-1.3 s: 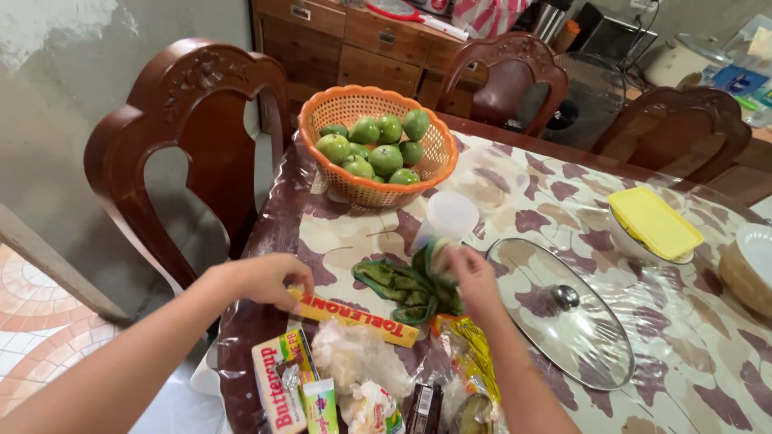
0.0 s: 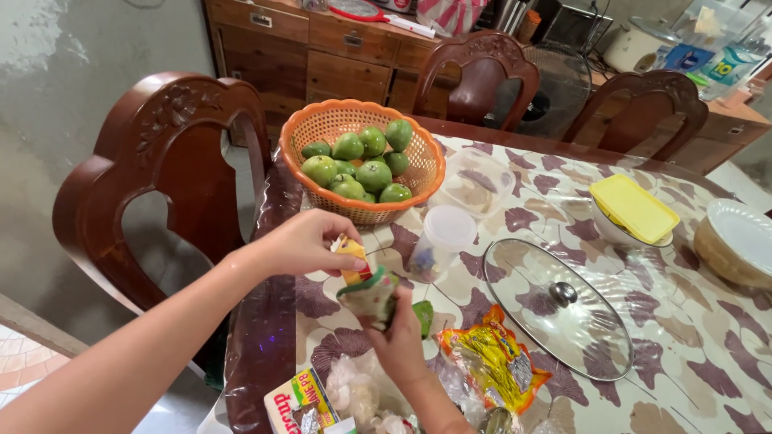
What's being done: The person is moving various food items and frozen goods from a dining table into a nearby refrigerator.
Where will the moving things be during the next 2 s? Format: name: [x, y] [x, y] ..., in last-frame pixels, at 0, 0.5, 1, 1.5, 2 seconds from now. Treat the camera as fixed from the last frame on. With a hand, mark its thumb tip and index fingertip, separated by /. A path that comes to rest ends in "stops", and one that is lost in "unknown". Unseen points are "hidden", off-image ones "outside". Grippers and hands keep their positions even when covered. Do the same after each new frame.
yellow Toblerone chocolate box: [355, 265] [339, 260] [345, 281] [347, 267] [322, 286]
green cloth rag: [379, 299] [418, 297] [376, 286] [413, 304] [431, 304]
left hand: [359, 265]/[358, 253] [325, 234]/[331, 220] [349, 249]/[349, 238] [309, 238]/[312, 231] [290, 277]/[286, 264]
right hand: [359, 317]/[381, 290] [444, 274]/[415, 264] [348, 303]/[355, 299] [431, 281]/[438, 286] [503, 278]/[476, 277]

